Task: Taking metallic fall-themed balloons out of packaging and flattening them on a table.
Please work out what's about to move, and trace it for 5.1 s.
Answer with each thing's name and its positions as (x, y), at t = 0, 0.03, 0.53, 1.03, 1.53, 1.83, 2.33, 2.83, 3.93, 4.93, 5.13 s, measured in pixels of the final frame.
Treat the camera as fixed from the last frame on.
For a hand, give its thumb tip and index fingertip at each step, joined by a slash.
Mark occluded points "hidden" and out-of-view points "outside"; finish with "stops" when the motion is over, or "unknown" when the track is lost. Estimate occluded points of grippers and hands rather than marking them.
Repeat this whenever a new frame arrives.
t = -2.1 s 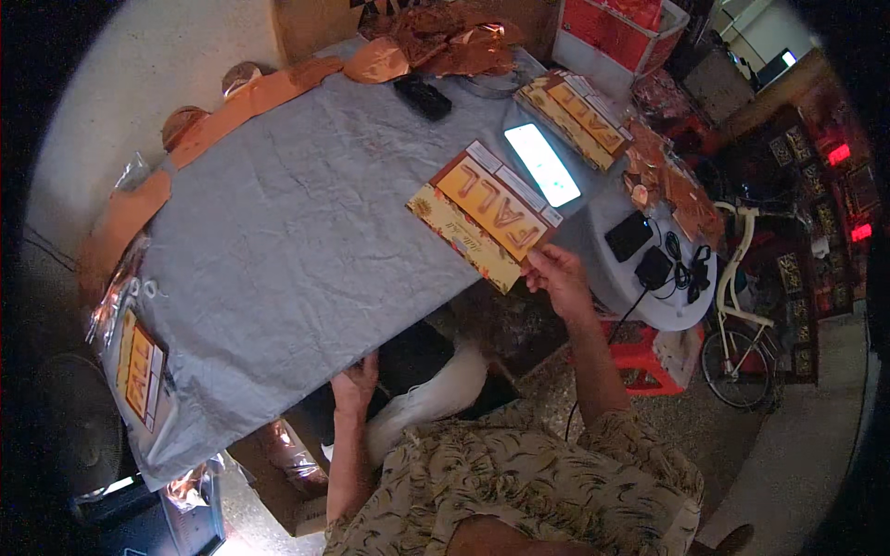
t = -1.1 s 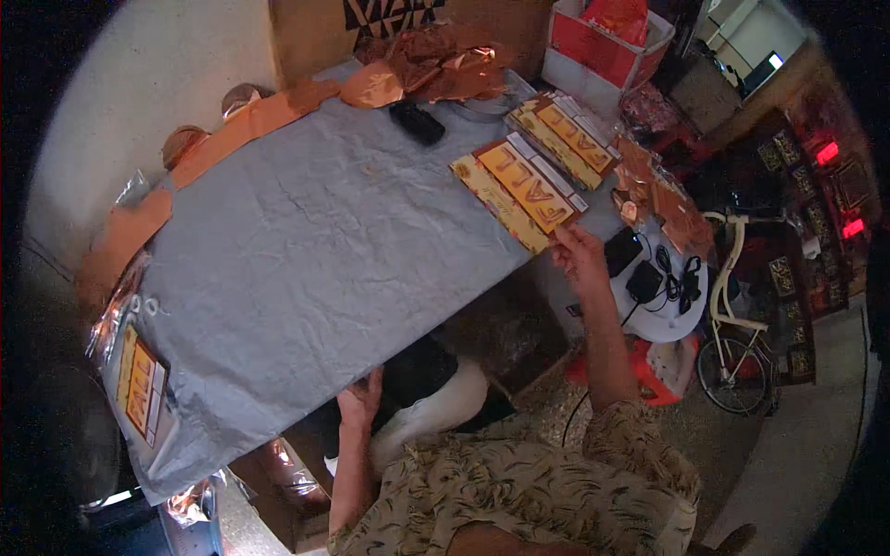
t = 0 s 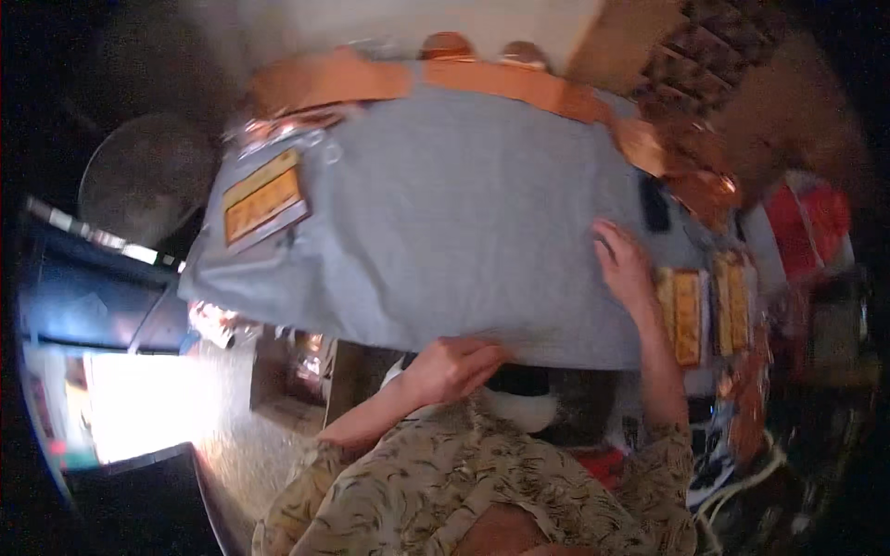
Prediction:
copper foil letter A balloon: (667, 156) (667, 156) (667, 156) (667, 156) (667, 156) (667, 151) (659, 143) (497, 178) (463, 224) (434, 262) (434, 262)
copper foil letter F balloon: (331, 79) (331, 79) (331, 79) (331, 79) (331, 79) (331, 79) (331, 79) (331, 79) (331, 79) (316, 81) (352, 94)
left hand: (490, 365)/(504, 352) (488, 364)/(501, 350) (399, 327)/(407, 311) (432, 242)/(445, 235) (611, 171)/(614, 158) (629, 159)/(634, 146) (557, 104)/(565, 99) (388, 164)/(396, 161) (370, 141)/(372, 122) (349, 82)/(347, 84) (396, 115)/(396, 103)
right hand: (603, 241)/(602, 225) (599, 237)/(598, 219) (624, 205)/(620, 184) (615, 205)/(614, 188) (613, 216)/(616, 195) (683, 221)/(693, 200) (646, 223)/(666, 191) (551, 237)/(542, 208) (452, 258)/(453, 211) (426, 125)/(427, 118) (464, 91)/(441, 112)

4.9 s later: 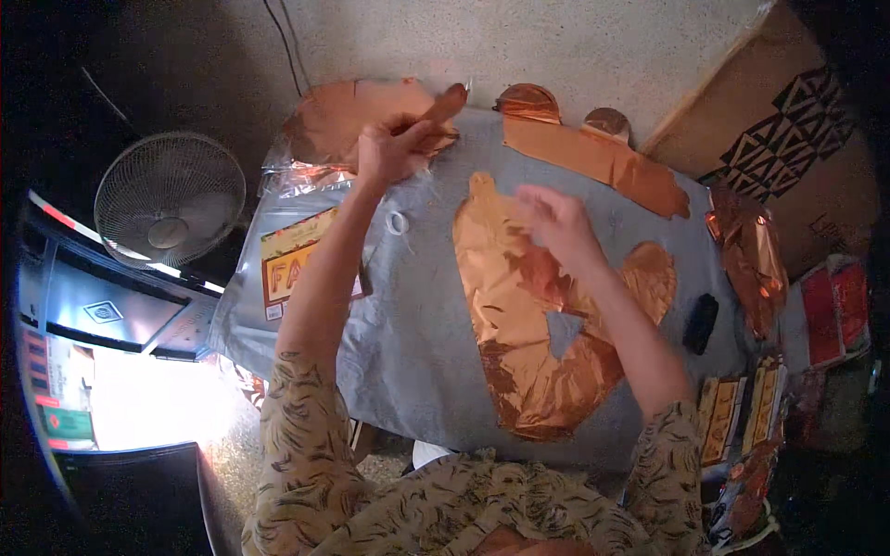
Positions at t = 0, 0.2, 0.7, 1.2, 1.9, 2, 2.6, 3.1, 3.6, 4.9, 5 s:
copper foil letter F balloon: (389, 114) (434, 144) (536, 262) (563, 306) (575, 308) (580, 301) stops
left hand: (432, 128)/(428, 128) (488, 187)/(490, 172) (517, 344)/(536, 328) (496, 344)/(498, 326) (565, 232)/(566, 210) (588, 214)/(583, 193) (611, 200)/(601, 187) (536, 267)/(535, 226) (502, 274)/(482, 229) (452, 216)/(453, 198) (444, 205)/(446, 189)
right hand: (521, 208)/(519, 193) (569, 173)/(534, 187) (588, 332)/(588, 336) (573, 390)/(573, 387) (547, 376)/(573, 333) (538, 381)/(560, 337) (532, 391)/(546, 346) (554, 392)/(567, 349) (549, 384)/(561, 340) (553, 379)/(568, 330) (552, 376)/(567, 326)

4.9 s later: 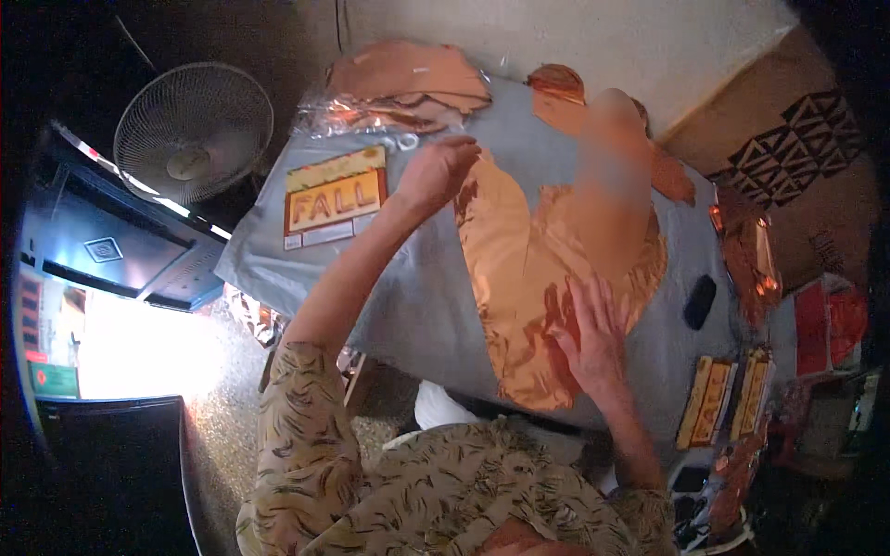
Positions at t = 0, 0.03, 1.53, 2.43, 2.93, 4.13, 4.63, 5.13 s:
clear plastic bag: (403, 83) (403, 83) (463, 128) (504, 297) (526, 353) (515, 393) (510, 430) (519, 463)
folded copper foil balloon: (403, 72) (403, 72) (445, 135) (493, 275) (515, 353) (508, 396) (496, 438) (498, 472)
left hand: (475, 168)/(478, 152) (468, 157)/(471, 143) (402, 220)/(443, 208) (430, 261)/(458, 242) (465, 315)/(495, 292) (542, 305)/(541, 286) (531, 363)/(535, 351) (505, 405)/(524, 401)
right hand: (559, 330)/(577, 282) (558, 327)/(576, 279) (527, 161)/(496, 152) (614, 346)/(606, 327) (654, 306)/(656, 237) (589, 312)/(585, 284) (563, 369)/(558, 363) (563, 404)/(563, 399)

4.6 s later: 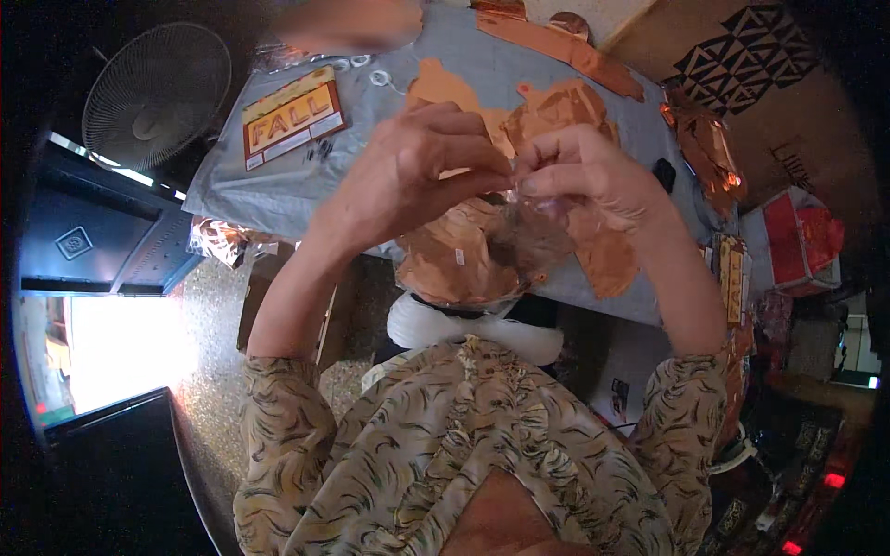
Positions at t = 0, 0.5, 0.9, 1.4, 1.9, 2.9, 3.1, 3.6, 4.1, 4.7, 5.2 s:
clear plastic bag: (480, 243) (496, 265) (487, 287) (459, 267) (447, 257) (427, 264) (431, 257) (434, 258) (419, 283) (443, 314) (404, 300)
folded copper foil balloon: (466, 253) (475, 277) (468, 291) (450, 276) (445, 264) (422, 277) (429, 272) (430, 272) (415, 297) (448, 328) (405, 310)
left hand: (491, 184)/(493, 170) (472, 231)/(489, 212) (444, 245)/(451, 234) (465, 203)/(452, 202) (458, 174)/(461, 192) (471, 186)/(463, 163) (460, 191)/(462, 164) (442, 158)/(440, 151) (400, 184)/(400, 178) (391, 286)/(403, 256) (355, 316)/(342, 280)
right hand: (524, 184)/(520, 188) (531, 215)/(531, 219) (581, 183)/(565, 186) (523, 191)/(511, 175) (526, 202)/(516, 183) (492, 263)/(488, 246) (498, 281)/(499, 264) (477, 279)/(524, 261) (482, 335)/(485, 341) (511, 308)/(499, 313) (517, 296)/(507, 321)

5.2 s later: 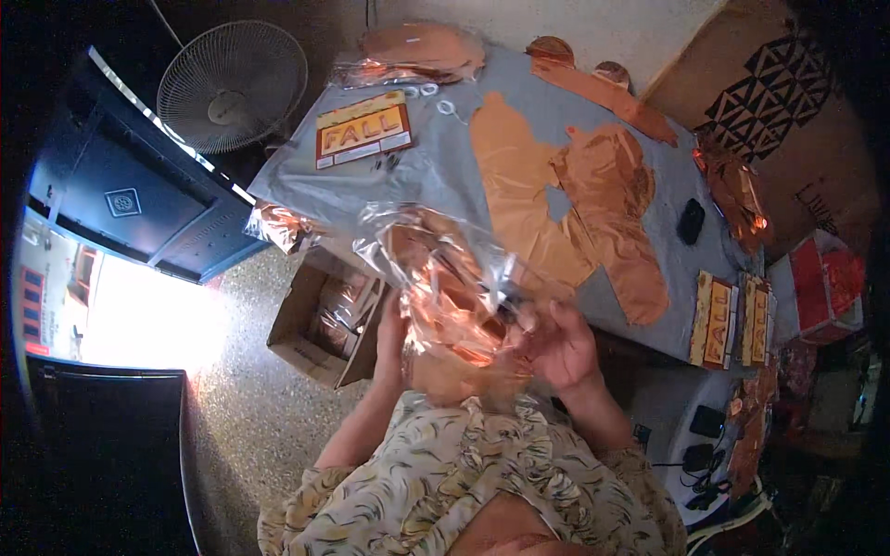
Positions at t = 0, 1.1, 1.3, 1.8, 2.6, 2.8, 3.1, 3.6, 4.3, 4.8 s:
clear plastic bag: (452, 299) (443, 223) (445, 255) (459, 234) (509, 238) (555, 257) (613, 296) (640, 420) hidden hidden
folded copper foil balloon: (452, 309) (445, 231) (436, 252) (448, 232) (505, 231) (571, 242) (639, 281) (738, 519) (710, 525) (674, 372)
left hand: (402, 311)/(392, 281) (394, 263)/(403, 245) (370, 278)/(382, 260) (385, 247)/(393, 221) (440, 262)/(447, 275) (491, 265)/(497, 257) (548, 252)/(562, 245) (626, 381)/(638, 369) (627, 417)/(627, 408) (601, 271)/(640, 320)
right hand: (557, 301)/(546, 323) (537, 285)/(549, 290) (550, 307)/(563, 312) (581, 268)/(566, 266) (553, 297)/(538, 267) (562, 296)/(561, 263) (658, 314)/(662, 293) (768, 543)/(778, 536) (754, 476)/(755, 455) (696, 345)/(684, 328)

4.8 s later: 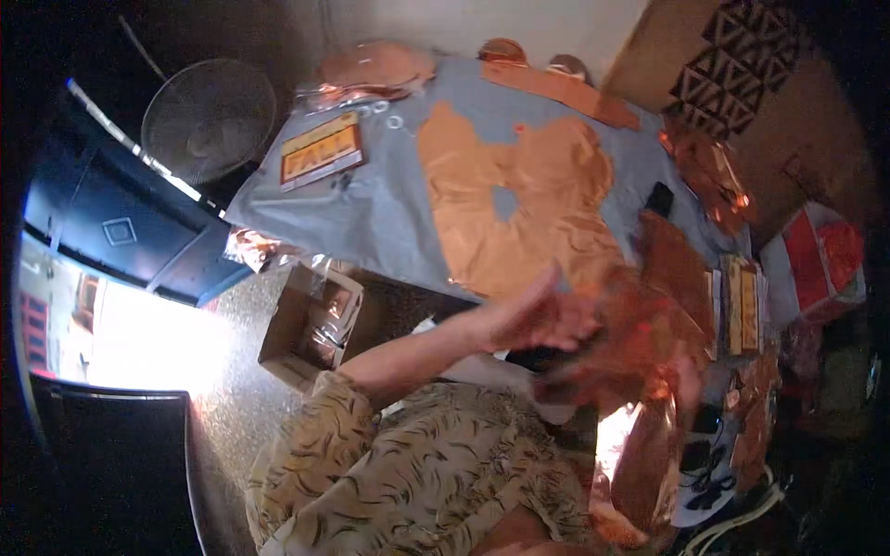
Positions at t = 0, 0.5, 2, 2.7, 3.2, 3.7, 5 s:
folded copper foil balloon: (642, 368) (410, 209) (411, 174) stops
stack of bagged copper balloons: (375, 67) (375, 67) (415, 71) (404, 61) (397, 61) (395, 53) (409, 55)
copper balloons in clear bag: (341, 97) (341, 97) (342, 95) (355, 94) (346, 95) (354, 87) (359, 88)
left hand: (537, 265)/(590, 314) (378, 178)/(384, 163) (327, 44)/(323, 52) (308, 83)/(299, 90) (344, 23)/(352, 26) (327, 73)/(330, 83) (323, 78)/(325, 80)
right hand: (666, 338)/(652, 321) (424, 190)/(427, 186) (347, 83)/(357, 64) (366, 46)/(377, 69) (370, 52)/(383, 59) (373, 44)/(380, 60) (385, 46)/(382, 50)

